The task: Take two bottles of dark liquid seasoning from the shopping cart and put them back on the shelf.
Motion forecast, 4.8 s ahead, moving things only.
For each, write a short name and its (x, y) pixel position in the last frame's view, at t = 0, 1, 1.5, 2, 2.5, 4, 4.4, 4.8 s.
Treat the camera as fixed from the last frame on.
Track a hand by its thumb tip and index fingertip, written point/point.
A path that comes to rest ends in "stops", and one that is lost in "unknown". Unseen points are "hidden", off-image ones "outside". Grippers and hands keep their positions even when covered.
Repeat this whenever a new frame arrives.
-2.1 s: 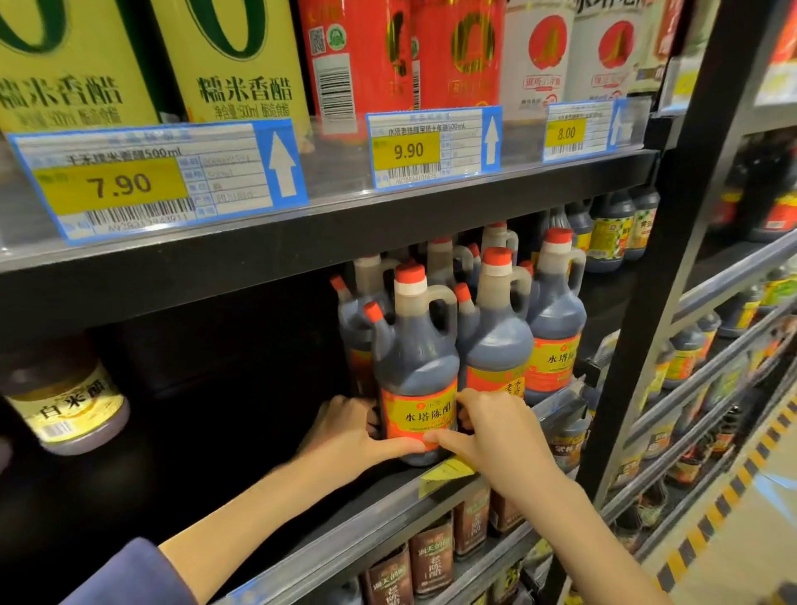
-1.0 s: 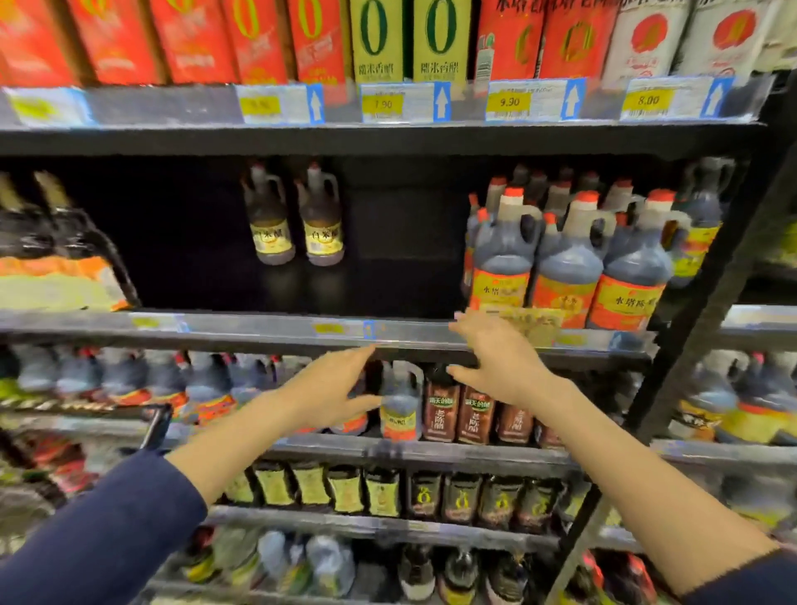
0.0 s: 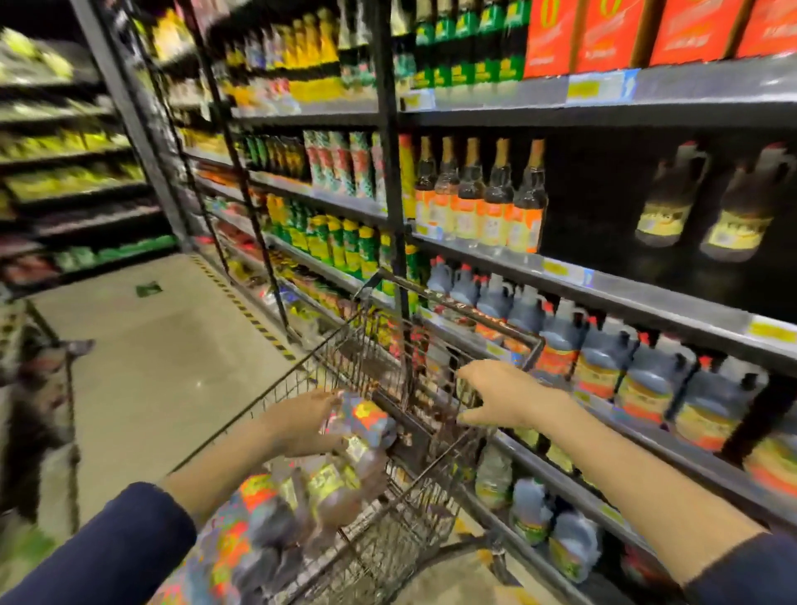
dark vinegar jug with red cap and yellow-orange label: hidden (263, 510) (263, 510) (259, 510) (264, 504) (272, 505) (267, 486) (265, 443)
dark vinegar jug with red cap and yellow-orange label: (365, 420) (365, 420) (365, 420) (365, 420) (368, 419) (360, 419) (350, 420) (332, 392)
left hand: (366, 442)/(345, 392) (218, 490)/(192, 491) (269, 485)/(244, 498) (286, 488)/(241, 505) (280, 466)/(266, 483) (282, 469)/(268, 478) (281, 450)/(266, 460) (281, 420)/(266, 424)
right hand: (454, 414)/(459, 372) (293, 423)/(294, 414) (322, 434)/(315, 424) (327, 445)/(325, 432) (372, 422)/(377, 414) (345, 427)/(355, 429) (334, 423)/(345, 426) (317, 402)/(321, 398)

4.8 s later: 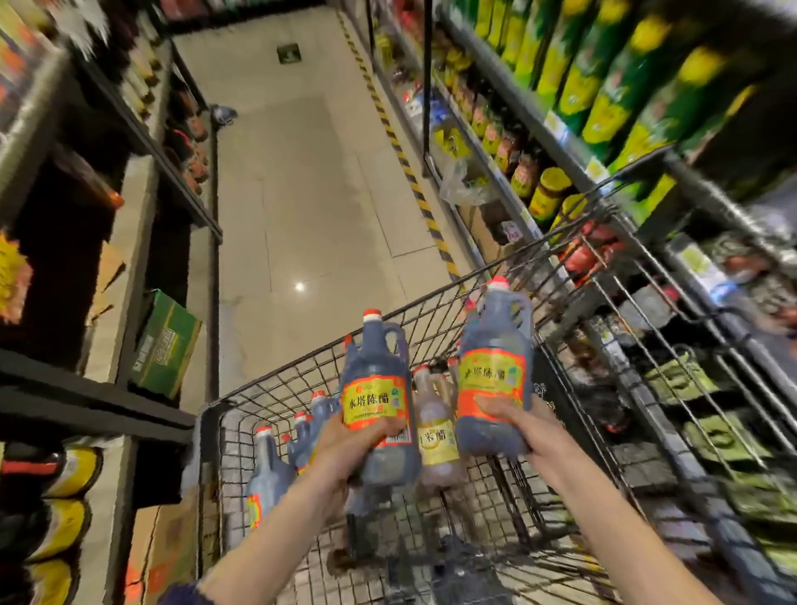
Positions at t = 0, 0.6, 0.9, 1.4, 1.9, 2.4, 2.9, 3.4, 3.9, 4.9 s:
dark vinegar jug with red cap and yellow-orange label: (379, 402) (555, 489) outside hidden hidden hidden hidden hidden hidden hidden
dark vinegar jug with red cap and yellow-orange label: (494, 372) outside hidden hidden hidden hidden hidden hidden hidden hidden
left hand: (412, 430)/(387, 408) outside/(561, 495) unknown
right hand: (475, 410)/(478, 390) outside unknown

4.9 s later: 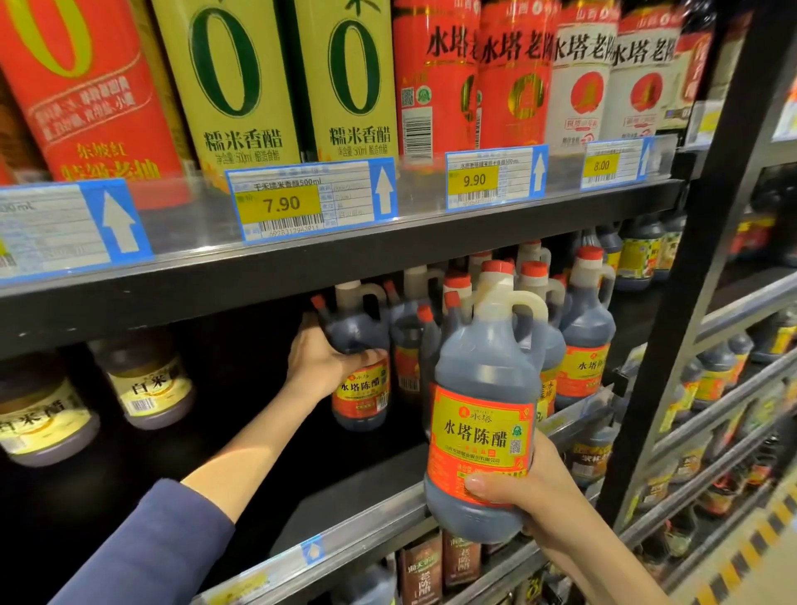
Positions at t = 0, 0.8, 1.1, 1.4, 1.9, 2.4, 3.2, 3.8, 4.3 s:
dark vinegar jug with red cap and yellow-orange label: (357, 358) (336, 349) stops
dark vinegar jug with red cap and yellow-orange label: (486, 409) (433, 438) (409, 418) (387, 394) (374, 396) (372, 400) (380, 391) (383, 385) (384, 383)
left hand: (386, 354)/(359, 332) (462, 452)/(449, 403) (421, 457)/(421, 397) (405, 445)/(387, 352) (386, 444)/(381, 366) (367, 488)/(352, 411) (394, 476)/(368, 419) (398, 467)/(356, 405) (395, 450)/(356, 373)
right hand: (468, 506)/(453, 427) (413, 537)/(412, 436) (378, 518)/(408, 420) (353, 480)/(390, 389) (355, 470)/(399, 403) (366, 426)/(391, 368) (378, 402)/(428, 404) (395, 434)/(416, 412) (391, 465)/(416, 433)

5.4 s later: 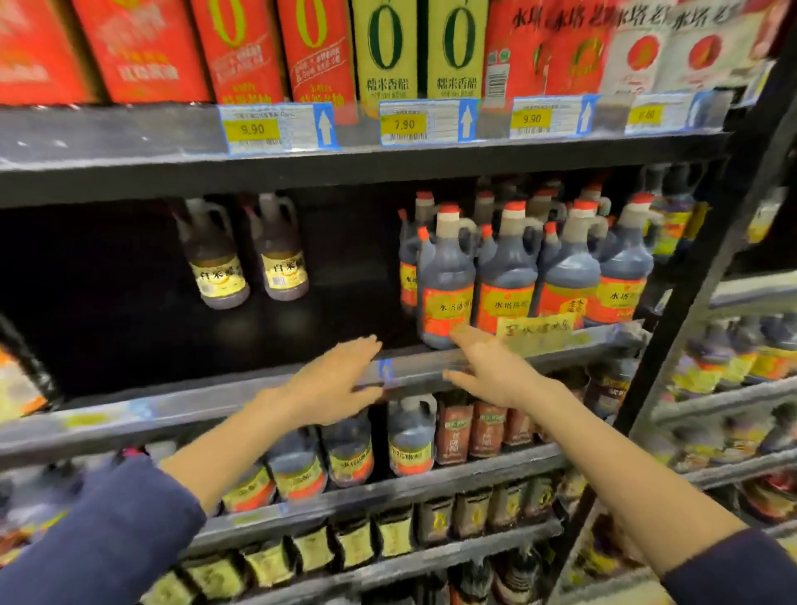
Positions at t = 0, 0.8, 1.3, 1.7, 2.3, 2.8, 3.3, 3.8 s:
left hand: (382, 387)/(379, 335) outside unknown
right hand: (440, 374)/(446, 335) outside unknown

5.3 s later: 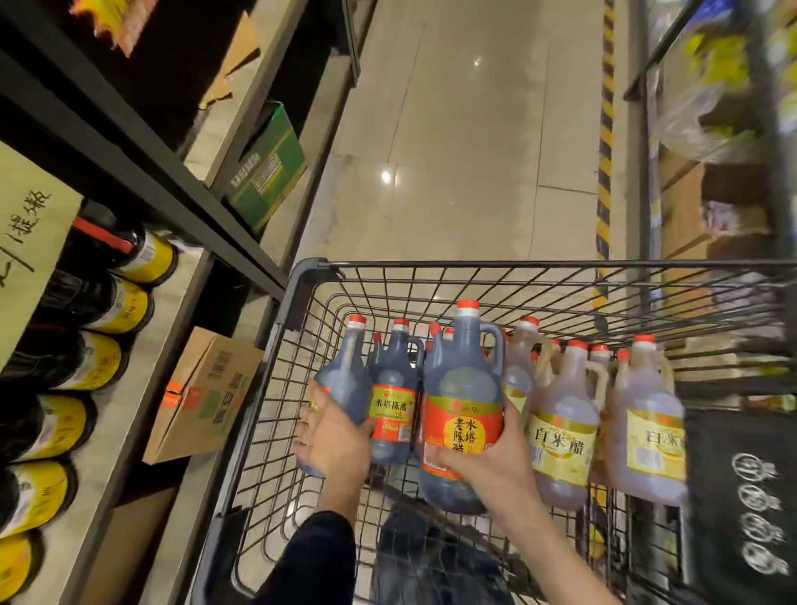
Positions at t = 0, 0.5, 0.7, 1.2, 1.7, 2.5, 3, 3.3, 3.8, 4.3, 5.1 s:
dark vinegar jug with red cap and handle: (340, 393) (345, 402) (354, 409) (455, 384) outside hidden hidden hidden hidden hidden hidden
dark vinegar jug with yellow circle on orange label: (462, 414) (485, 412) (500, 411) (649, 445) hidden hidden hidden hidden hidden hidden hidden
left hand: (376, 415)/(304, 384) (386, 429)/(318, 402) (407, 435)/(335, 410) (571, 546)/(451, 370) unknown
right hand: (423, 455)/(478, 394) (453, 459)/(510, 393) (467, 471)/(528, 395) (621, 584)/(761, 472) unknown

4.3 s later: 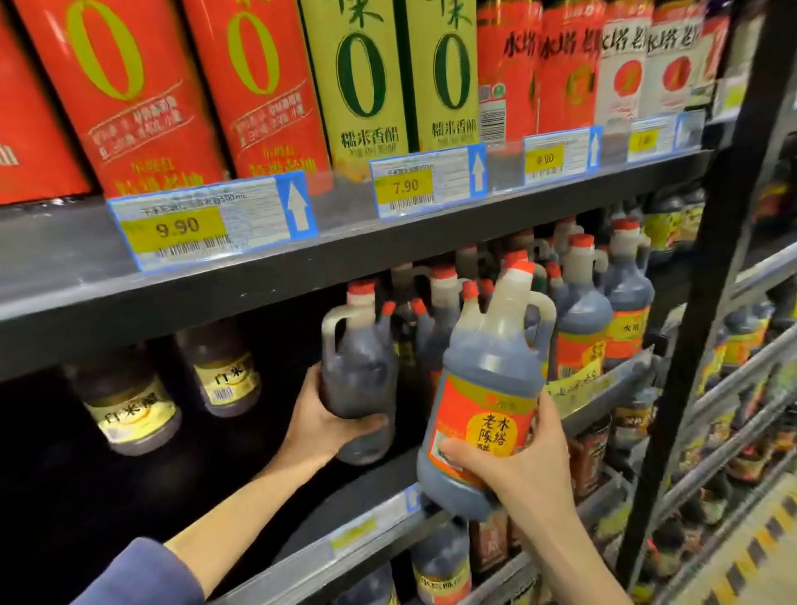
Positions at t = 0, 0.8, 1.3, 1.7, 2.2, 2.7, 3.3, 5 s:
dark vinegar jug with red cap and handle: (359, 377) (351, 370) (352, 370) (356, 366) (357, 367) (355, 359) (349, 354) (337, 348)
dark vinegar jug with yellow circle on orange label: (483, 399) (458, 376) (458, 375) (461, 374) (461, 375) (459, 375) (463, 375) (379, 387)
left hand: (393, 428)/(351, 372) (329, 316)/(326, 300) (351, 399)/(349, 350) (388, 369)/(324, 339) (346, 387)/(353, 332) (378, 365)/(357, 338) (370, 359)/(323, 341) (392, 474)/(357, 399)
right hand: (440, 446)/(498, 370) (415, 433)/(472, 349) (411, 441)/(470, 352) (422, 439)/(471, 354) (422, 439)/(471, 353) (416, 440)/(469, 353) (424, 436)/(472, 357) (353, 459)/(403, 376)

